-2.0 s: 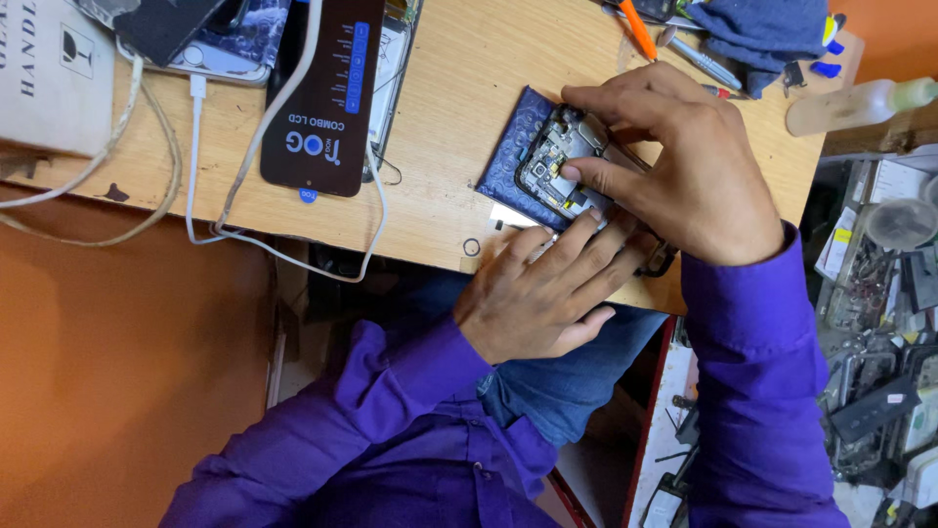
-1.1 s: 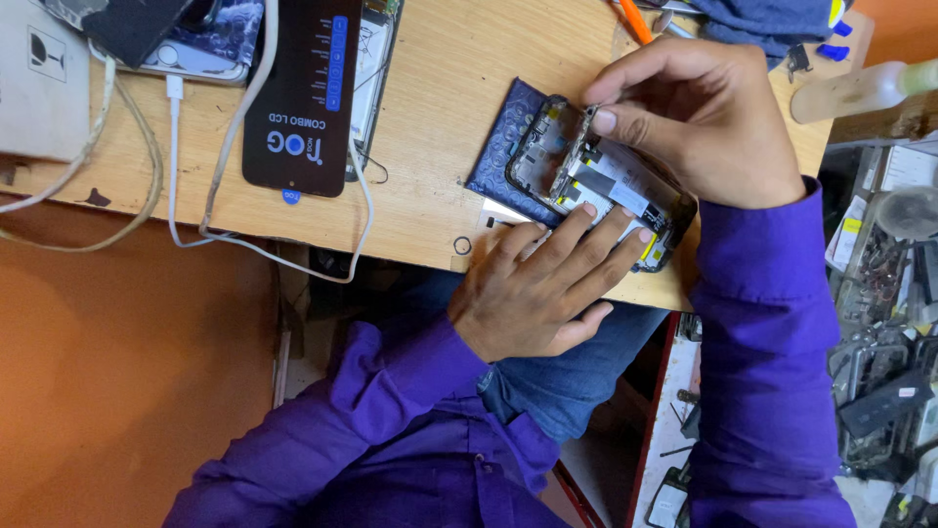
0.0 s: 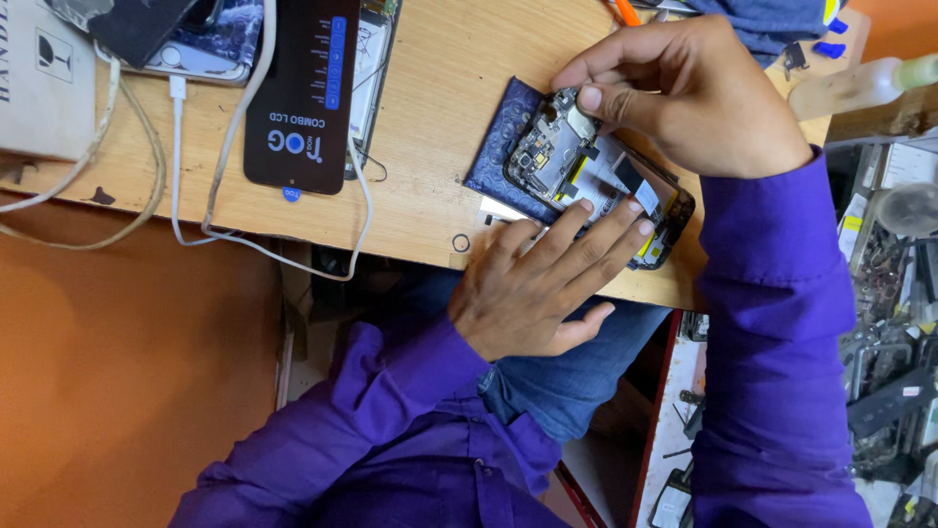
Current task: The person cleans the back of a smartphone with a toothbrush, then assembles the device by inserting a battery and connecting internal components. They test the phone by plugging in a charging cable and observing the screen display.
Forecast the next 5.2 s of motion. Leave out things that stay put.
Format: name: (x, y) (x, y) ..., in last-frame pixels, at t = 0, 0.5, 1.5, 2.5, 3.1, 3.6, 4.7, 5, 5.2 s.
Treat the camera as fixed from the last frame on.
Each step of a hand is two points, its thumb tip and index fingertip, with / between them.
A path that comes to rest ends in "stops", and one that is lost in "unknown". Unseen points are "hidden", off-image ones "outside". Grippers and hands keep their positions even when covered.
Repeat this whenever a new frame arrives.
smartphone with open back: (601, 182) (601, 181) (594, 182) (589, 182) (587, 176) (604, 177) (616, 152) stops
phone circuit board: (553, 142) (550, 143) (543, 148) (544, 149) (537, 143) (555, 134) (580, 106) (585, 111) (590, 114)
left hand: (610, 302)/(641, 223) (606, 303)/(639, 223) (604, 299)/(637, 222) (608, 298)/(630, 226) (602, 294)/(622, 231) (592, 266)/(585, 198) (589, 234)/(586, 142) stops
right hand: (582, 98)/(562, 83) (582, 98)/(566, 79) (571, 113)/(561, 83) (552, 138)/(548, 77) (555, 141)/(570, 107) (660, 116)/(628, 76) (614, 192)/(615, 160) (617, 192)/(622, 159) (618, 193)/(625, 164)

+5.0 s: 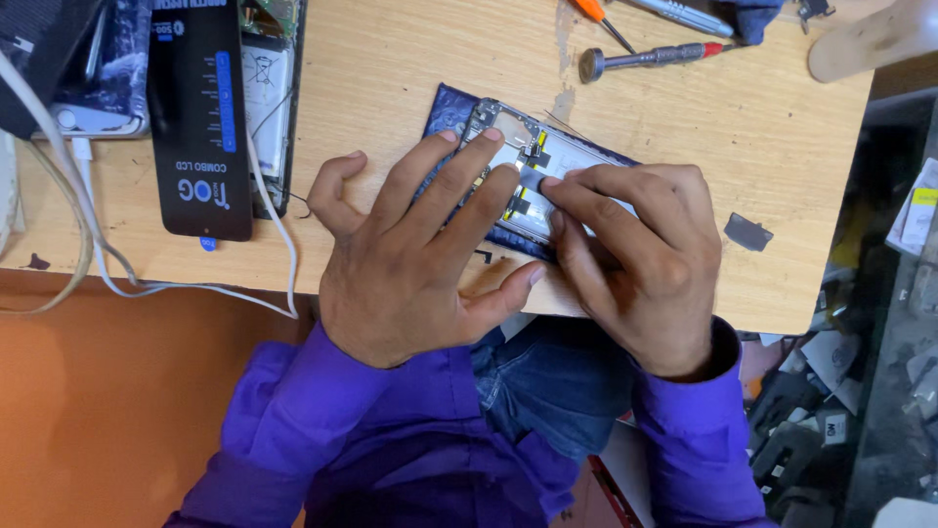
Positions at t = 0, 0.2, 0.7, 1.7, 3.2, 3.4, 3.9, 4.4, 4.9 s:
smartphone with open back: (557, 179) (557, 181) (564, 192) (564, 197) (548, 198) (543, 197) (542, 191) (549, 205) (545, 209)
phone circuit board: (498, 138) (504, 142) (514, 148) (517, 150) (500, 150) (495, 147) (492, 142) (501, 153) (494, 159)
left hand: (532, 264)/(509, 175) (533, 264)/(514, 175) (541, 267)/(520, 184) (545, 273)/(524, 177) (527, 286)/(506, 192) (527, 288)/(491, 187) (524, 281)/(495, 195) (525, 286)/(492, 205) (516, 288)/(491, 212)
right hand: (565, 218)/(556, 185) (565, 219)/(559, 190) (563, 222)/(564, 195) (540, 259)/(572, 202) (533, 257)/(543, 157) (529, 256)/(533, 158) (510, 253)/(523, 156) (524, 261)/(533, 176) (516, 278)/(528, 188)

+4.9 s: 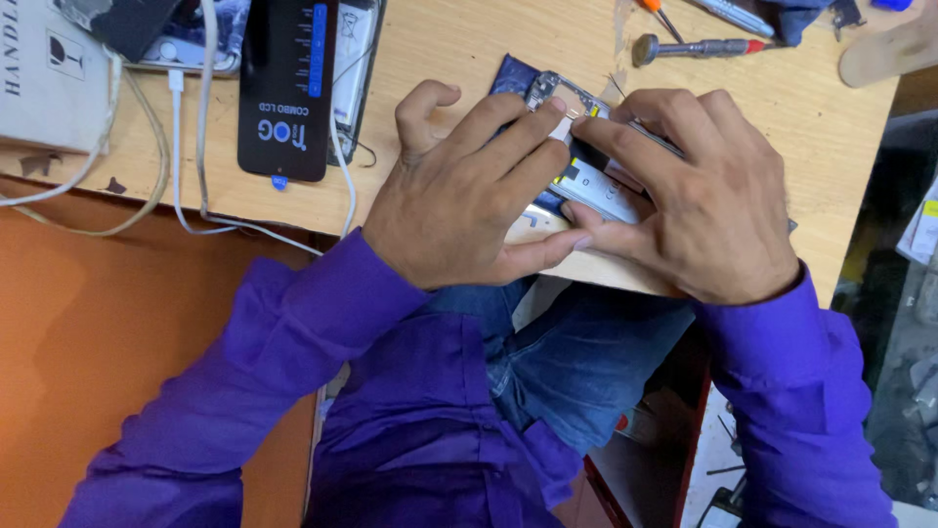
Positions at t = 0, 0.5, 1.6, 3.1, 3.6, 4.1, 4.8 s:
smartphone with open back: (598, 158) (608, 182) (651, 310) (596, 320) (592, 336) (652, 199) (643, 181)
phone circuit board: (557, 104) (559, 129) hidden hidden hidden hidden hidden
left hand: (563, 238)/(545, 162) (562, 255)/(548, 173) (593, 338)/(596, 281) (607, 330)/(608, 302) (611, 306)/(618, 282) (701, 144)/(706, 125) (674, 119)/(682, 97)
right hand: (564, 226)/(584, 136) (609, 257)/(643, 177) (693, 338)/(717, 302) (641, 361)/(643, 351) (638, 343)/(636, 335) (721, 199)/(713, 210) (702, 182)/(697, 196)

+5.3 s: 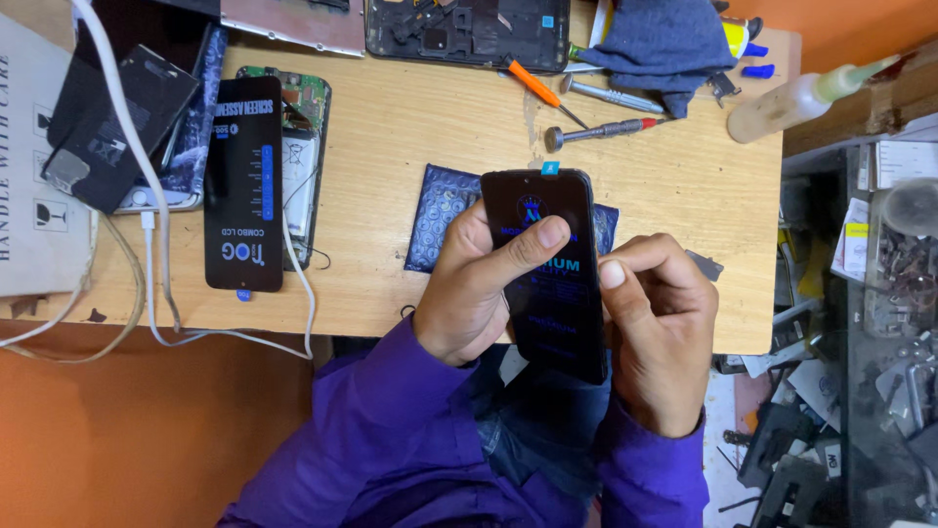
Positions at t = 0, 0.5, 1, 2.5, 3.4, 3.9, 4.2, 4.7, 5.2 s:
smartphone with open back: (547, 273) (547, 272) (546, 271) (563, 280) (567, 284) (565, 285) (565, 285) (568, 290) (576, 345)
left hand: (557, 231)/(565, 205) (557, 231)/(564, 205) (553, 226)/(560, 208) (561, 222)/(570, 210) (568, 226)/(577, 217) (567, 228)/(576, 215) (562, 228)/(571, 216) (565, 236)/(577, 226) (601, 393)/(592, 339)
right hand: (608, 264)/(609, 275) (609, 266)/(611, 278) (603, 265)/(606, 276) (605, 267)/(604, 281) (610, 270)/(607, 284) (611, 270)/(608, 284) (608, 270)/(608, 287) (615, 283)/(606, 279) (607, 379)/(636, 350)

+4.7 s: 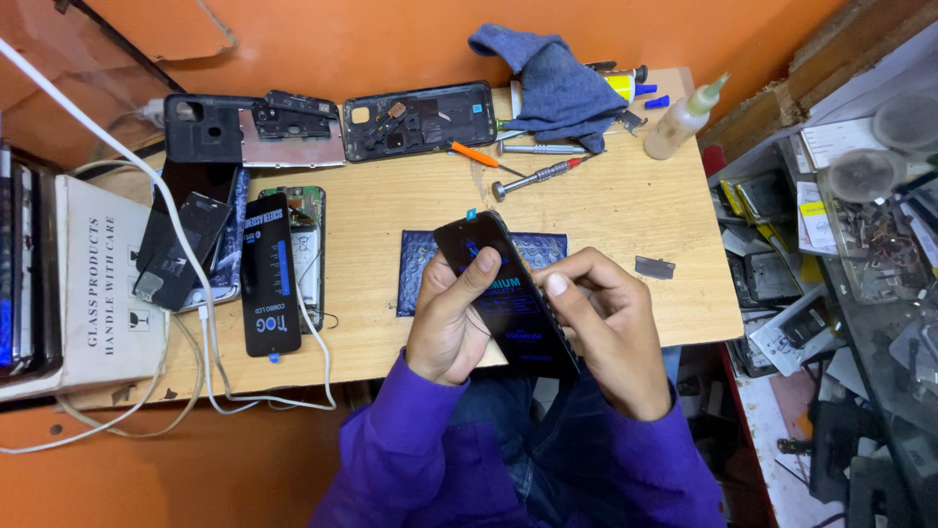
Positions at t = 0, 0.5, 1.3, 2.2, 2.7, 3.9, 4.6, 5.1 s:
smartphone with open back: (507, 295) (511, 331) (553, 357) (548, 335) (553, 331) (586, 355) (547, 372) (566, 344)
left hand: (489, 252)/(501, 244) (528, 359)/(512, 318) (501, 296)/(527, 281) (502, 276)/(531, 258) (501, 274)/(535, 255) (553, 316)/(556, 284) (510, 291)/(510, 256) (508, 269)/(518, 253)
right hand: (543, 281)/(538, 281) (553, 358)/(564, 327) (578, 475)/(616, 400) (553, 443)/(594, 375) (566, 431)/(603, 372) (621, 401)/(637, 325) (572, 403)/(530, 382) (591, 371)/(528, 359)

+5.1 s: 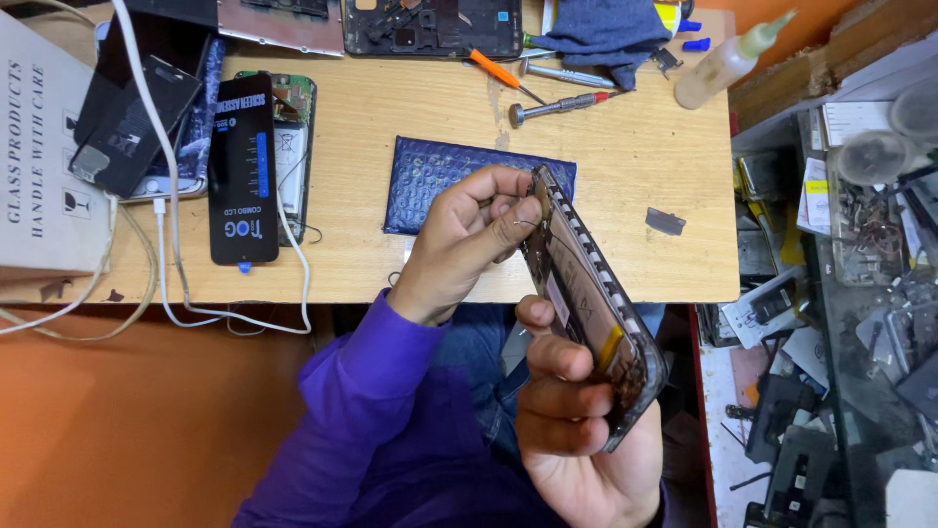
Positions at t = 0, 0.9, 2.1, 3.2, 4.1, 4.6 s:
smartphone with open back: (589, 301) (553, 317) (525, 217) (494, 213) (501, 195) (501, 195)
blue padded pouch: (454, 179) (454, 179) (454, 139) (438, 209) (424, 219) (424, 219)
black TOG LCD screen stacked with an opened phone: (243, 169) (243, 169) (243, 169) (243, 169) (243, 169) (269, 161)
left hand: (532, 209)/(541, 194) (530, 228)/(541, 189) (466, 239)/(443, 142) (414, 225)/(401, 122) (276, 208)/(97, 177) (309, 222)/(148, 181)
right hand: (624, 332)/(548, 312) (575, 344)/(534, 289) (533, 248)/(565, 202) (512, 269)/(537, 200) (496, 264)/(498, 254) (292, 231)/(308, 175)

